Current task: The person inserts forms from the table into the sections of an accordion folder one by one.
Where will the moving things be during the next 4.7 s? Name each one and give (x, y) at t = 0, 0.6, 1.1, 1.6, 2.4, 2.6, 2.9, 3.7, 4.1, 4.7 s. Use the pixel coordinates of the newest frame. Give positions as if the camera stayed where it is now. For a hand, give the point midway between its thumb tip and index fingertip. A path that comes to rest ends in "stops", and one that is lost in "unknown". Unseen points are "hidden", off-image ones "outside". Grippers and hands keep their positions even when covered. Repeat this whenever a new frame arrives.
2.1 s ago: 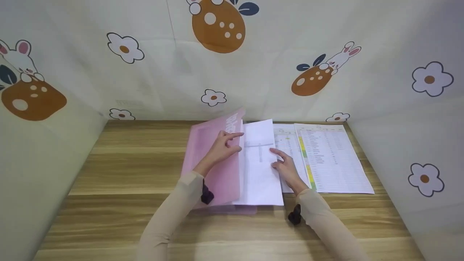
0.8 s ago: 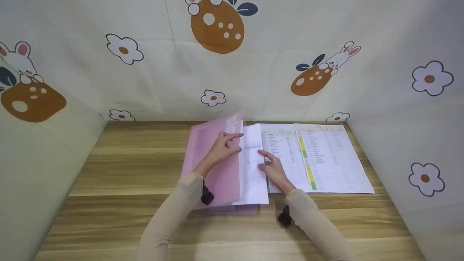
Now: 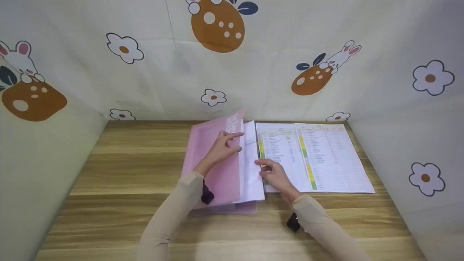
right hand: (255, 170) (245, 170) (243, 171) (244, 171) (251, 168) (261, 162) (279, 155) (313, 154) (325, 157) (342, 158)

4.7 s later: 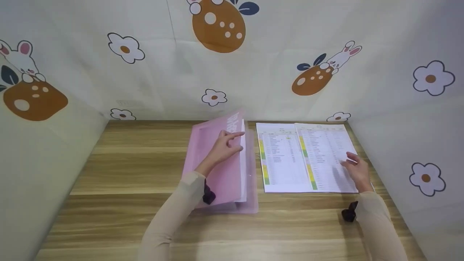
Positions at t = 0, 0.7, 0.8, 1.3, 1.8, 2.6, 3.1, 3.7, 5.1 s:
white printed form: (334, 156) (334, 156) (334, 156) (332, 156) (329, 156) (329, 155) (325, 157) (322, 152) (305, 149)
right hand: (342, 158) (352, 163) (352, 165) (353, 169) (352, 171) (350, 172) (348, 173) (346, 166) (328, 169)

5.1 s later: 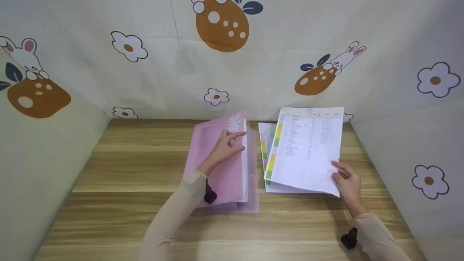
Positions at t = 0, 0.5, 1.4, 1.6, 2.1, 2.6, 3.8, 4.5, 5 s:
white printed form: (307, 149) (300, 151) (291, 156) (288, 157) (285, 157) (278, 157) (266, 161) (269, 163) (264, 163)
right hand: (330, 170) (323, 173) (313, 178) (311, 178) (305, 181) (296, 181) (287, 181) stops

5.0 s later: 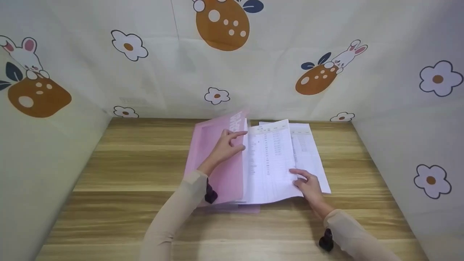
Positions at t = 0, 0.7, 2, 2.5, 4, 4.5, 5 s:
white printed form: (265, 162) (259, 162) (251, 161) stops
right hand: (290, 179) (282, 177) (265, 177) (261, 176) (251, 174) stops

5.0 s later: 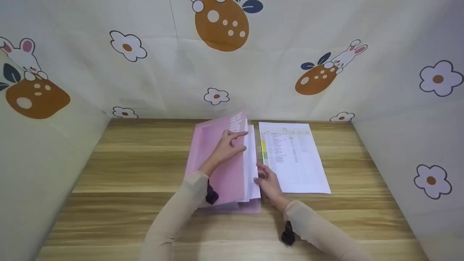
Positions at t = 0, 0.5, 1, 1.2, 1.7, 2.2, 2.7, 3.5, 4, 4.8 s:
right hand: (253, 174) (250, 173) (249, 173) (249, 174) (249, 174) (249, 172) (250, 172) (249, 173) (262, 163) (295, 150)

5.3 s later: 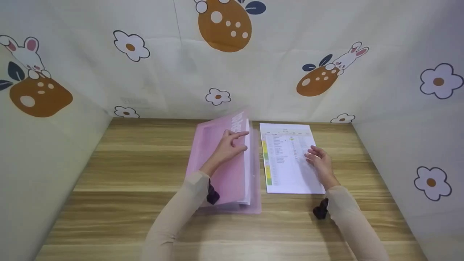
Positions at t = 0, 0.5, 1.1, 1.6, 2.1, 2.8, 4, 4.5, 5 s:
white printed form: (294, 157) (294, 157) (294, 157) (292, 157) (291, 156) (292, 156) (291, 152) (299, 150) (306, 151)
right hand: (306, 153) (317, 154) (317, 158) (315, 161) (314, 162) (315, 162) (316, 161) (325, 163) (332, 165)

